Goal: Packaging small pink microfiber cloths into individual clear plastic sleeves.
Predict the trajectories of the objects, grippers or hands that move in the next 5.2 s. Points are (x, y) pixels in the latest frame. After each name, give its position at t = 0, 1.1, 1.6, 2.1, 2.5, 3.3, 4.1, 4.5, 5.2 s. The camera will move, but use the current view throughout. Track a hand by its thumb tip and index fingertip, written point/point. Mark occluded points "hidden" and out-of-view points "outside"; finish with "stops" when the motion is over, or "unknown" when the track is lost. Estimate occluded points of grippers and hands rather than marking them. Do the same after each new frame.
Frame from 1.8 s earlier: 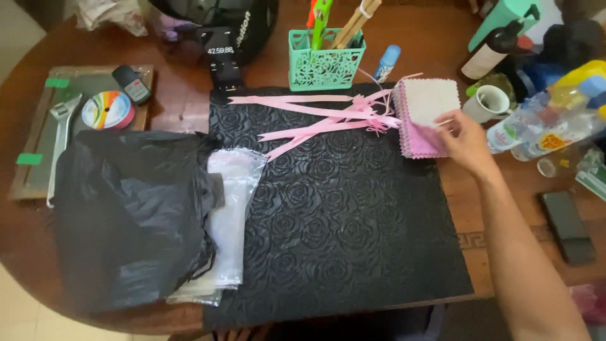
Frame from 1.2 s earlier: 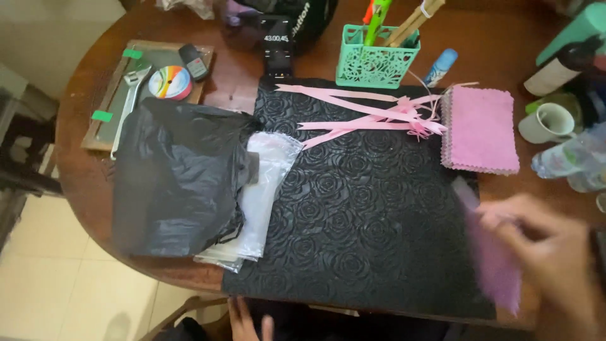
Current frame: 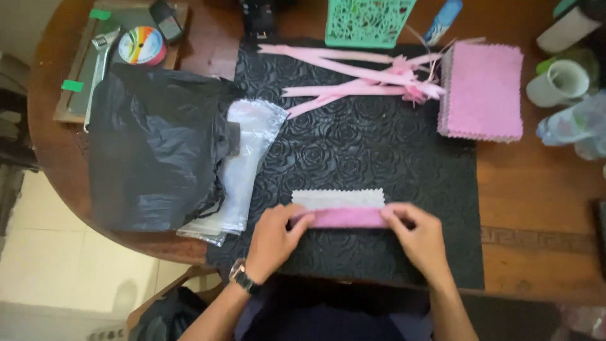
pink microfiber cloth: (339, 209) (335, 202) (334, 200) (350, 188) (337, 199) (335, 200) (341, 199) stops
clear plastic sleeve: hidden hidden hidden hidden hidden hidden (339, 199) (366, 211) (334, 198)
left hand: (315, 218)/(309, 214) (341, 232)/(334, 193) (235, 188)/(236, 174) (219, 165)/(214, 148) (174, 162)/(180, 139) (229, 168)/(220, 149) (308, 232)/(322, 229) (319, 250)/(322, 251) (257, 191)/(260, 188)
right hand: (384, 213)/(382, 210) (343, 228)/(353, 191) (348, 224)/(356, 187) (358, 204)/(371, 172) (349, 218)/(358, 186) (351, 213)/(359, 188) (380, 194)/(377, 171) unknown

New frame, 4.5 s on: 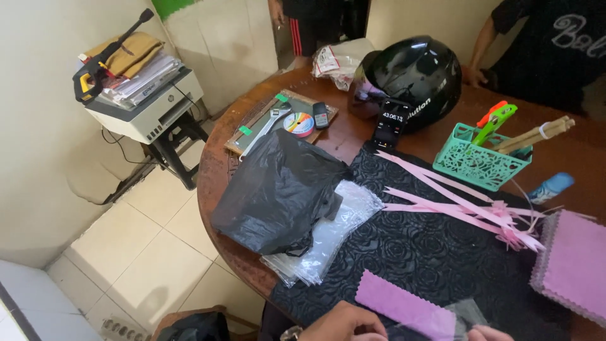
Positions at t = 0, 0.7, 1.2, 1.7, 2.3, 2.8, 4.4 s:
clear plastic sleeve: (443, 324) (408, 299) (385, 299) (374, 286) (377, 281) (388, 284) (400, 295)
left hand: (385, 338)/outside (344, 258)/(346, 258) (381, 322)/(387, 302) (397, 309)/(389, 301) (391, 296)/(383, 280) (403, 305)/(404, 299) (399, 291)/(391, 283)

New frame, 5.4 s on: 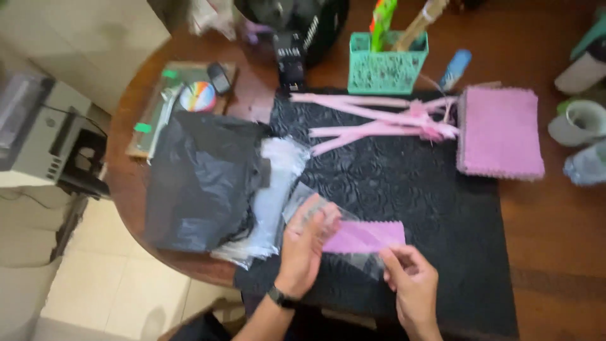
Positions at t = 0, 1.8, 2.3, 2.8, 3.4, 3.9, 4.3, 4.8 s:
pink microfiber cloth: (362, 237) (362, 237) (362, 237) (362, 237) (348, 237) (382, 245) (433, 262) (391, 260)
clear plastic sleeve: (335, 232) (334, 225) (353, 196) (314, 213) (310, 208) (321, 206) (337, 209) (330, 201)
left hand: (319, 216)/(317, 198) (309, 222)/(320, 211) (284, 216)/(273, 204) (320, 229)/(326, 224) (310, 225)/(309, 214) (328, 217)/(329, 204) (352, 220)/(349, 208) (358, 229)/(348, 211)

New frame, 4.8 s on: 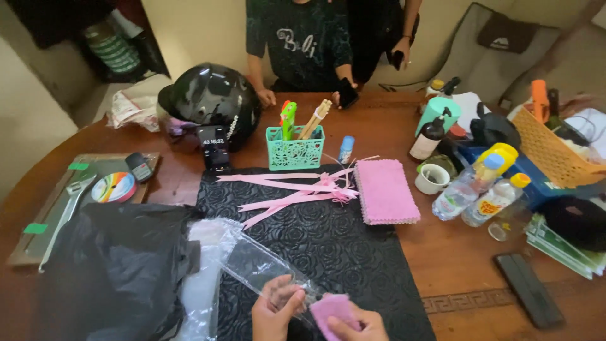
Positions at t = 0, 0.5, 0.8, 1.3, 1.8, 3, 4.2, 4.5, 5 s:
pink microfiber cloth: (335, 318) (343, 321) (354, 326) (334, 321) (332, 323) (316, 307) (298, 288) (299, 295) (304, 286)
clear plastic sleeve: (271, 272) (269, 285) (267, 283) (271, 281) (278, 279) (293, 284) (296, 285) (298, 292) (302, 283)
left hand: (301, 294)/(289, 278) (301, 294)/(300, 289) (300, 287)/(299, 284) (301, 294)/(313, 285) (318, 306)/(321, 285) (312, 314)/(321, 311) (295, 276)/(296, 268) (297, 277)/(302, 269) (297, 275)/(303, 267)
right hand: (330, 319)/(328, 307) (338, 311)/(337, 306) (349, 303)/(349, 306) (325, 304)/(327, 298) (326, 295)/(334, 286) (317, 307)/(324, 291) (348, 270)/(344, 260) (317, 266)/(316, 242) (320, 272)/(318, 263)

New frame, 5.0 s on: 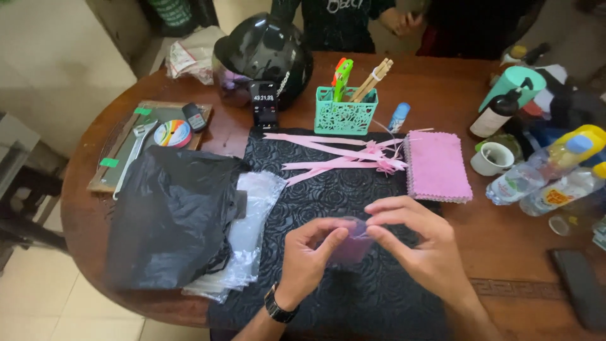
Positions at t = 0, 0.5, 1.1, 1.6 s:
pink microfiber cloth: (350, 242) (344, 252) (354, 254) (354, 255)
left hand: (345, 231)/(351, 225) (346, 232)/(348, 229) (345, 229)/(342, 225) (348, 239)/(338, 220)
right hand: (371, 230)/(369, 222) (364, 236)/(361, 231) (382, 235)/(389, 232) (371, 248)/(373, 238)

